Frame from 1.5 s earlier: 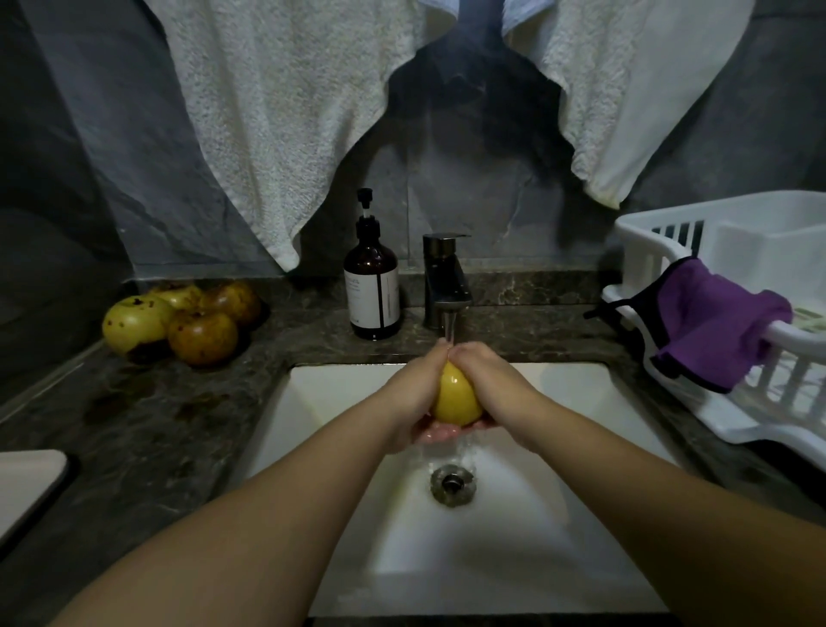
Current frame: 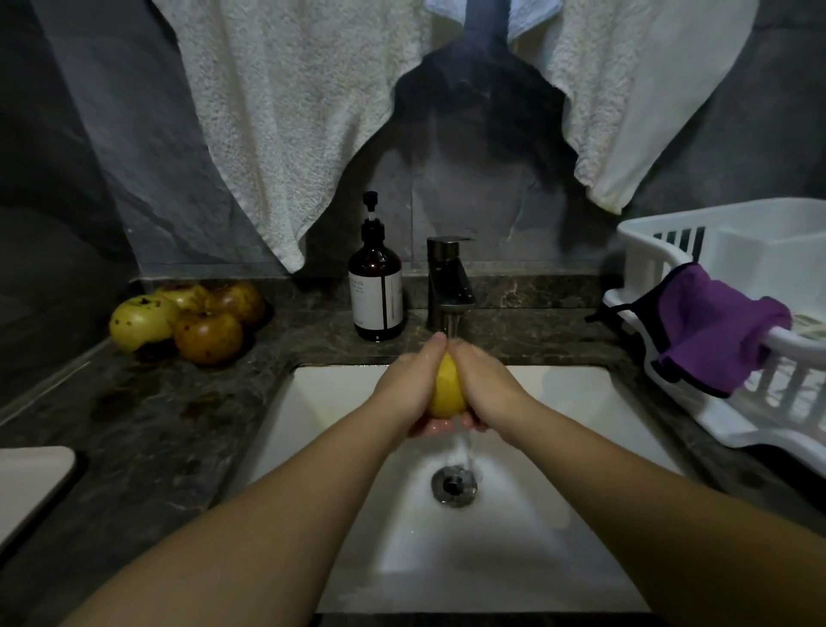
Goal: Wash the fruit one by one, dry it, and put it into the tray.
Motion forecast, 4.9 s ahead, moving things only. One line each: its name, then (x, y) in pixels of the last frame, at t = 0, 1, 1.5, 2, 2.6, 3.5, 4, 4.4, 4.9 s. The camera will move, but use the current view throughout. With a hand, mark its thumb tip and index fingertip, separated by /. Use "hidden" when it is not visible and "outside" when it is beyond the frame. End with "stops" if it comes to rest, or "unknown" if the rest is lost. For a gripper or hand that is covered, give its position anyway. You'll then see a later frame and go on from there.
left hand: (445, 331)/(443, 364) (443, 329)/(442, 366) (440, 331)/(446, 374) (434, 333)/(436, 367) (430, 345)/(455, 383) (428, 343)/(454, 372) (434, 343)/(458, 375) (429, 339)/(461, 381) (444, 339)/(468, 377)
right hand: (455, 333)/(444, 358) (449, 334)/(440, 355) (446, 331)/(436, 350) (450, 332)/(441, 356) (463, 357)/(448, 350) (448, 369)/(438, 352) (448, 379)/(452, 361) (426, 401)/(446, 339) (439, 359)/(442, 338)

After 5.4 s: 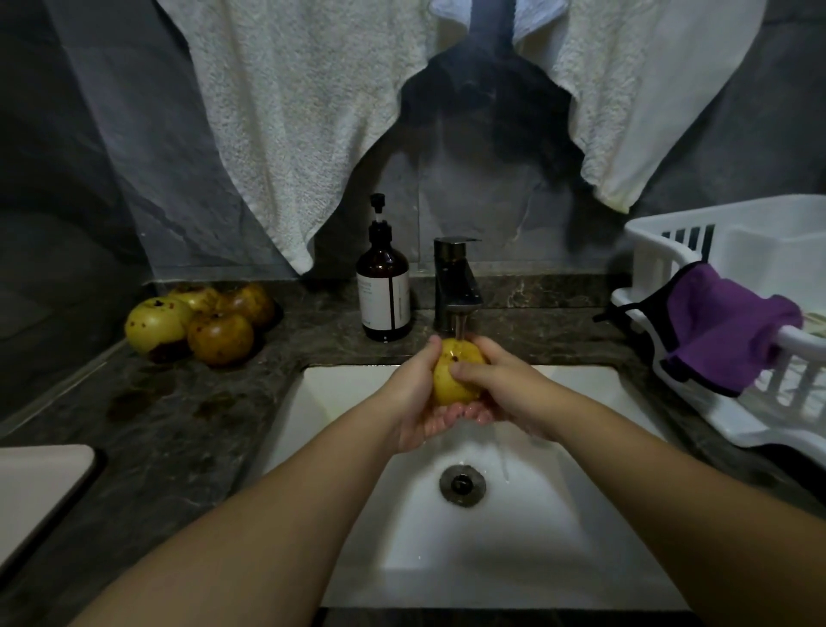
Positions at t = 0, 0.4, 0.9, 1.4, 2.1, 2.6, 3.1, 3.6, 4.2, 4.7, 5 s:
yellow speckled apple: (458, 372) (460, 374) (463, 378) (464, 372) (461, 378) (456, 386) (460, 390) (454, 387) (455, 384) (460, 388) (456, 378)
left hand: (444, 337)/(464, 371) (446, 338)/(466, 373) (452, 339)/(471, 378) (446, 338)/(466, 371) (464, 342)/(440, 359) (441, 329)/(447, 360) (445, 336)/(451, 362) (444, 333)/(450, 360) (452, 331)/(446, 357) (459, 343)/(457, 367) (456, 349)/(452, 371)
right hand: (446, 359)/(453, 334) (445, 354)/(454, 339) (458, 334)/(455, 345) (452, 337)/(453, 337) (452, 341)/(454, 359) (451, 336)/(451, 360) (453, 341)/(449, 372) (451, 339)/(446, 354) (456, 336)/(448, 364) (458, 337)/(449, 348) (497, 276)/(484, 273)

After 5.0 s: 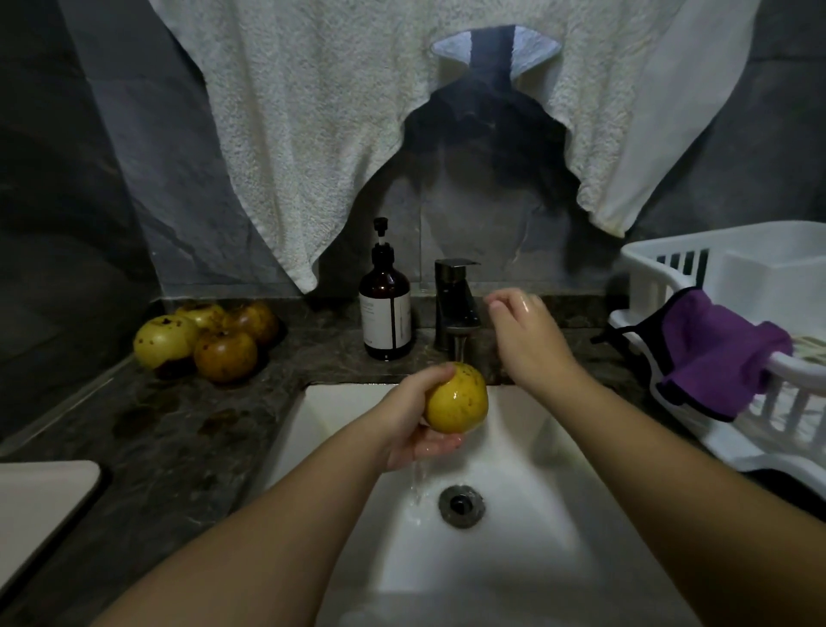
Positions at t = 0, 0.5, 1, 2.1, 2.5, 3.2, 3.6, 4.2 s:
yellow speckled apple: (456, 398) (453, 393) (419, 456) (341, 330) (342, 358) (347, 361) (344, 358) (344, 366)
left hand: (456, 369)/(451, 390) (474, 386)/(451, 378) (430, 503)/(421, 431) (344, 309)/(344, 323) (321, 337)/(352, 356) (324, 341)/(351, 359) (319, 338)/(353, 358) (304, 334)/(361, 369)
right hand: (495, 298)/(482, 296) (472, 302)/(459, 292) (488, 471)/(475, 451) (393, 314)/(382, 317) (373, 221)/(351, 242) (375, 226)/(354, 225) (378, 228)/(358, 227) (340, 276)/(316, 283)

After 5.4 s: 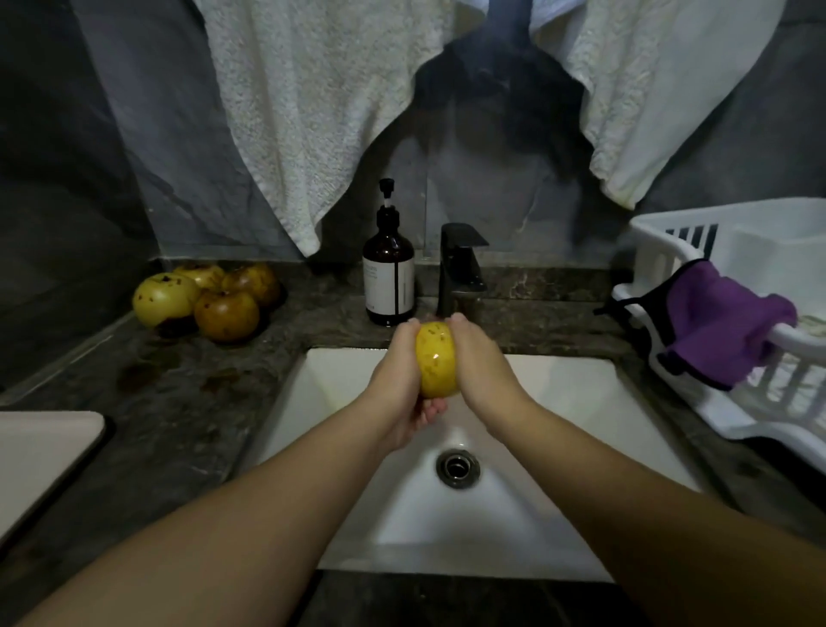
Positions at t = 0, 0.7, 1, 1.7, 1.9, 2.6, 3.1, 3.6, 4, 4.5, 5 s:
yellow speckled apple: (436, 359) (444, 372) (445, 368) (441, 379) (444, 360) (445, 365) (432, 345) (443, 371) (436, 377) (440, 378) (445, 363)
left hand: (419, 321)/(446, 368) (431, 324)/(454, 370) (428, 319)/(447, 360) (430, 323)/(453, 359) (425, 316)/(443, 349) (427, 318)/(444, 353) (426, 315)/(446, 356) (454, 328)/(465, 358) (444, 328)/(463, 356) (444, 328)/(459, 355) (441, 320)/(457, 352)

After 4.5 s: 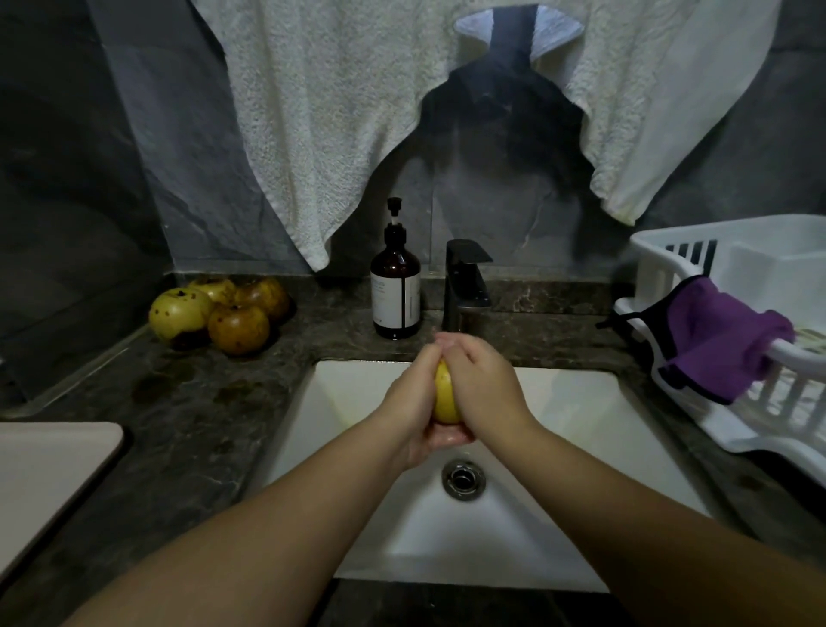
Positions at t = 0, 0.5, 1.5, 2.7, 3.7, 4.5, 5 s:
yellow speckled apple: (447, 390) (451, 376) (457, 385) (445, 384) (441, 372) (429, 373) (416, 366)
left hand: (450, 342)/(465, 368) (447, 334)/(462, 365) (449, 337)/(463, 367) (432, 330)/(442, 352) (450, 335)/(441, 343) (416, 339)/(444, 360) (392, 337)/(429, 354)
right hand: (447, 342)/(426, 334) (463, 327)/(437, 327) (459, 334)/(436, 334) (442, 335)/(440, 348) (461, 327)/(445, 345) (445, 358)/(443, 338) (444, 379)/(433, 351)

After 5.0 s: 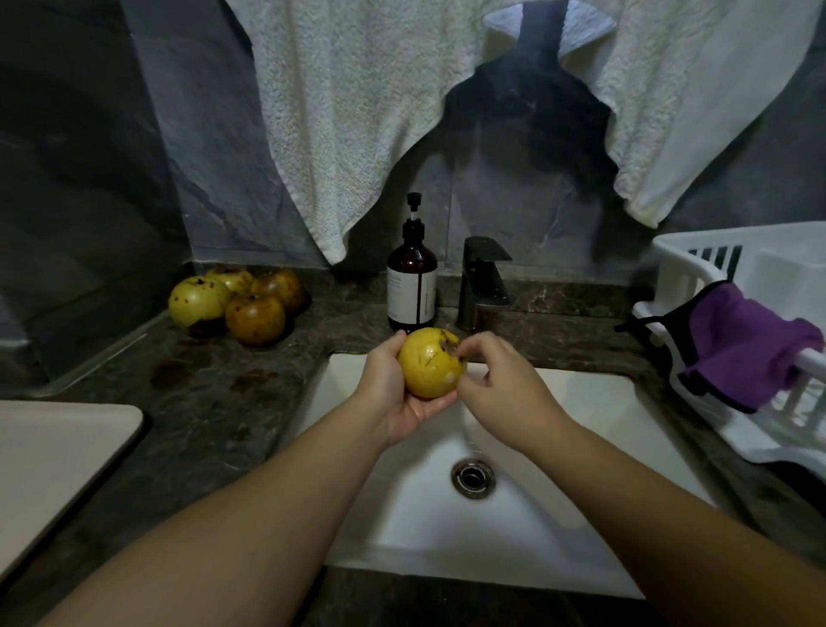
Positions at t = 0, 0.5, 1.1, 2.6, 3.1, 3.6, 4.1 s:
yellow speckled apple: (431, 362) (435, 367) (453, 357) (465, 373) (464, 372) (453, 374) (474, 359)
left hand: (407, 332)/(444, 351) (414, 334)/(446, 355) (446, 324)/(472, 359) (463, 325)/(462, 342) (453, 328)/(462, 364) (460, 333)/(462, 375) (472, 319)/(471, 351)
right hand: (459, 376)/(449, 348) (453, 385)/(448, 358) (425, 385)/(463, 317) (476, 323)/(460, 357) (462, 336)/(467, 336) (493, 333)/(475, 338) (488, 275)/(490, 263)

